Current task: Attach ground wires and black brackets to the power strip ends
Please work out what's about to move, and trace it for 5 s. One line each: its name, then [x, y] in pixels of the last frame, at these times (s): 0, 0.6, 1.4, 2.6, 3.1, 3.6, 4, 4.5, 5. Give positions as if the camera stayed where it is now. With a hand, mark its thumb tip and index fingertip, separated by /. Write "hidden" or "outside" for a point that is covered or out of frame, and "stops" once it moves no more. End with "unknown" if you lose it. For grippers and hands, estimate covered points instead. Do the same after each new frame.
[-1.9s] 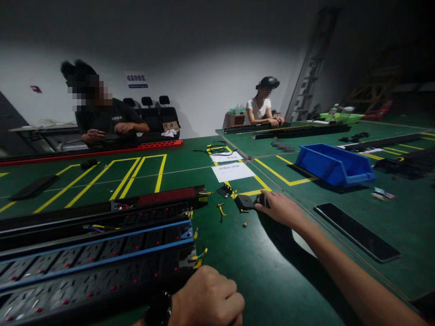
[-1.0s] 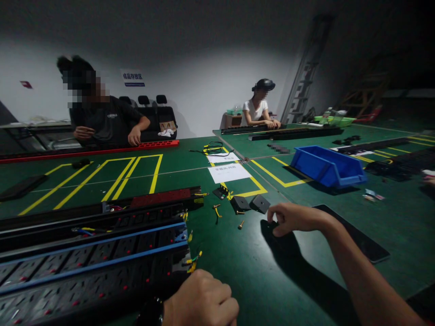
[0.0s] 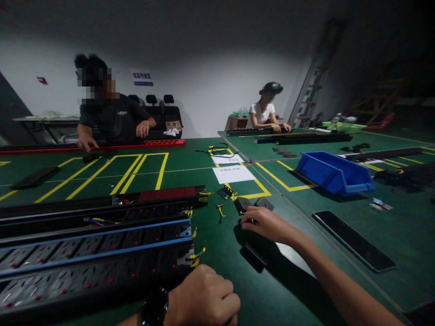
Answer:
black plastic bracket: [254, 257] [254, 257] [254, 257] [254, 257] [254, 257] [254, 257] [252, 250] [249, 242] [236, 252]
small brass screw: [243, 224] [231, 235] [210, 255] [203, 250] [202, 251] [205, 254] hidden hidden hidden
left hand: [235, 302]/[223, 310] [230, 298]/[214, 294] [205, 261]/[207, 260] [189, 246]/[188, 251] [192, 250]/[193, 252] [202, 262]/[202, 255] [197, 258]/[197, 261] stops
right hand: [243, 223]/[241, 230] [240, 221]/[238, 226] [215, 258]/[208, 263] [214, 255]/[203, 256] [215, 257]/[200, 257] [214, 258]/[201, 259] [227, 234]/[225, 236] [248, 254]/[245, 245] [232, 251]/[240, 251]

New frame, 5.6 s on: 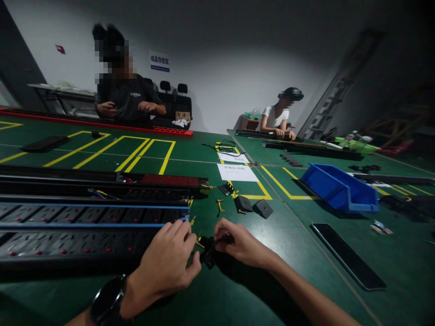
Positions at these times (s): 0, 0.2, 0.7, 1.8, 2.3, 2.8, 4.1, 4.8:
black plastic bracket: [209, 254] [205, 253] [203, 244] stops
right hand: [220, 248]/[217, 240] [211, 246]/[208, 243] [204, 242]/[202, 239] [217, 232]/[212, 229] stops

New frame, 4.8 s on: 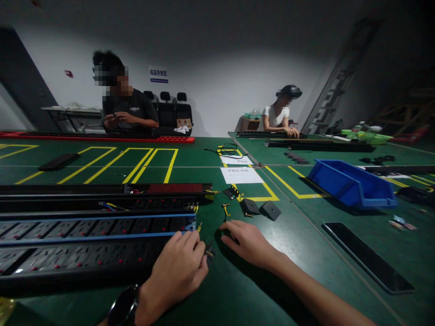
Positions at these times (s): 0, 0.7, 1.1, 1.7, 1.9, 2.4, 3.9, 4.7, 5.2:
black plastic bracket: [250, 206] [250, 206] [250, 206] [250, 206] [250, 206] [250, 206] [247, 204] [253, 198] [253, 196]
small brass screw: [249, 216] hidden hidden hidden [239, 222] [233, 226] stops
right hand: [226, 237]/[221, 233] [231, 228]/[227, 229] [246, 216]/[240, 213] [245, 219]/[238, 217] [242, 221]/[234, 221] [238, 224]/[228, 220] [254, 211]/[248, 204] [259, 200]/[255, 199] [254, 208]/[253, 207]

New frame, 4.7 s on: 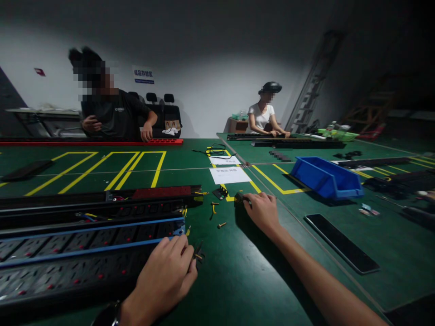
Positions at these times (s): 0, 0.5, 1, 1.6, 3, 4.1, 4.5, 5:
yellow-green ground wire: [198, 256] [198, 257] [198, 257] [198, 256] [185, 257] [199, 267] [205, 272] [209, 273]
left hand: [190, 258]/[192, 261] [190, 258]/[192, 262] [189, 259]/[192, 262] [190, 258]/[192, 262] [189, 248]/[187, 254] [202, 270]/[212, 265] [203, 274]/[207, 275] [201, 274]/[205, 280]
right hand: [247, 199]/[243, 198] [243, 207]/[242, 206] [242, 202]/[239, 193] [251, 197]/[247, 196] [231, 213]/[228, 213] [211, 281]/[213, 254] [209, 277]/[212, 255] [212, 264]/[212, 252]

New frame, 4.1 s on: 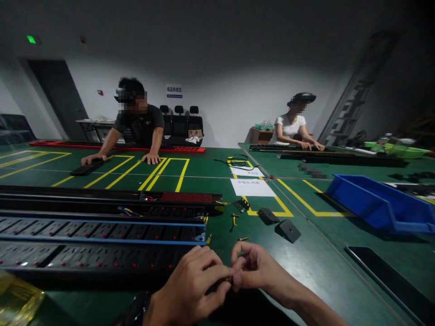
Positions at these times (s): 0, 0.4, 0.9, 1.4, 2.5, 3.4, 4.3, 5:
yellow-green ground wire: [221, 275] [227, 281] [232, 283] [211, 264] stops
left hand: [224, 279]/[235, 276] [225, 283]/[228, 285] [223, 283]/[227, 289] [199, 235]/[205, 236] [206, 235]/[209, 228] [207, 249]/[212, 233] [208, 253]/[215, 241] [207, 252]/[214, 239]
right hand: [233, 292]/[235, 266] [230, 287]/[234, 267] [235, 275]/[234, 263] [234, 248]/[237, 253] stops

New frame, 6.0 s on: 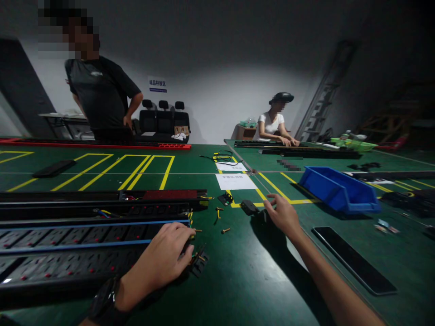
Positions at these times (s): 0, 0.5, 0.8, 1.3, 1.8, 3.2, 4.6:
black plastic bracket: [266, 214] [261, 211] [242, 210] [225, 230] hidden [209, 239] [196, 236]
left hand: [189, 247]/[197, 236] [189, 246]/[197, 235] [188, 246]/[196, 235] [188, 249]/[197, 236] [189, 249]/[199, 234] [189, 248]/[198, 239] [188, 247]/[194, 248]
right hand: [265, 200]/[265, 197] [255, 213]/[258, 201] [244, 214]/[241, 196] [225, 242]/[222, 214] unknown

